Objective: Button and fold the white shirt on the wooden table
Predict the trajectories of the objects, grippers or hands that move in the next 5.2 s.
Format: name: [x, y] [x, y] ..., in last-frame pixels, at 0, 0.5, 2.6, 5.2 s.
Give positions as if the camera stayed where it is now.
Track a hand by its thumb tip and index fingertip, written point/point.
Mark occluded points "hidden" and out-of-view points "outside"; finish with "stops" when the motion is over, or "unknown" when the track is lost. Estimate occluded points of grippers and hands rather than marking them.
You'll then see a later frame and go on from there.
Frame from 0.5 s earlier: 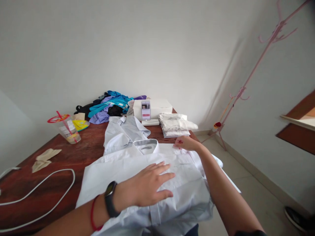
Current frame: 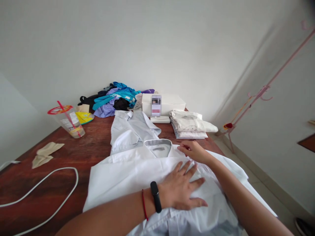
white button-up shirt: [158, 187] [158, 187] [161, 193] [160, 217]
left hand: [211, 208]/[205, 179] [210, 214]/[208, 184] [208, 211]/[208, 188] outside/[71, 221]

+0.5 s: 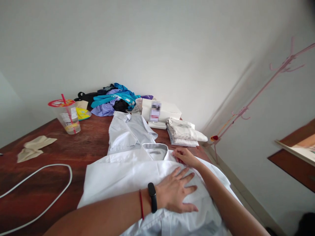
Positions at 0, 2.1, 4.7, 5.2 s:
white button-up shirt: [154, 189] [157, 194] [158, 214] [158, 212]
left hand: [200, 213]/[199, 187] [199, 211]/[199, 190] [58, 235]/[69, 216] [81, 204]/[78, 196]

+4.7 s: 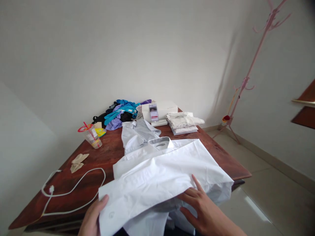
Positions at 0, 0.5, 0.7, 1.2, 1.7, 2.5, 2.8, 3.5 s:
white button-up shirt: [165, 182] [165, 182] [164, 182] [166, 181] [166, 180] [158, 172] [155, 172] [151, 164]
left hand: [106, 197]/[110, 192] [114, 185]/[112, 184] [116, 186]/[112, 186] [117, 175]/[105, 171] [120, 172]/[120, 172] unknown
right hand: [184, 209]/[174, 203] [188, 171]/[184, 173] [194, 149]/[191, 149] unknown

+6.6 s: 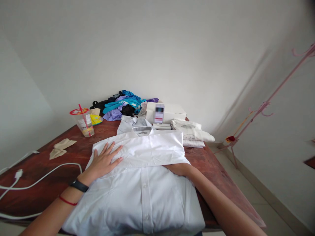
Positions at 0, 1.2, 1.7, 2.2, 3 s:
white button-up shirt: [142, 178] [144, 175] [142, 176] [142, 178] [132, 180]
left hand: [121, 157]/[122, 146] [155, 160]/[154, 147] [156, 161]/[157, 150] [156, 166]/[160, 155] [155, 168]/[158, 158]
right hand: [162, 163]/[160, 153] [178, 152]/[183, 155] [176, 146]/[174, 148] [171, 146]/[170, 149] [148, 142]/[151, 148]

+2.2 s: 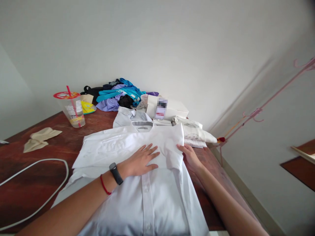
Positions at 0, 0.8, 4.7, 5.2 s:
white button-up shirt: [142, 180] [131, 181] [127, 186] [126, 187]
left hand: [158, 167]/[161, 154] [155, 168]/[159, 157] [143, 140]/[148, 138] [141, 140]/[146, 137]
right hand: [176, 145]/[174, 148] [152, 140]/[155, 146] outside outside

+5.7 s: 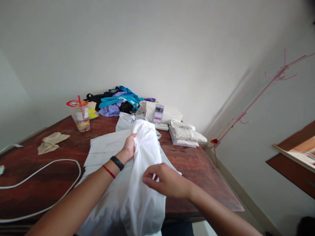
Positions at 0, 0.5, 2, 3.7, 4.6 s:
white button-up shirt: [132, 178] [133, 175] [139, 182] [134, 181] [142, 184]
right hand: [144, 181]/[142, 183] [139, 163]/[138, 147] [156, 145]/[155, 142] [142, 172]/[138, 154] [157, 140]/[150, 141]

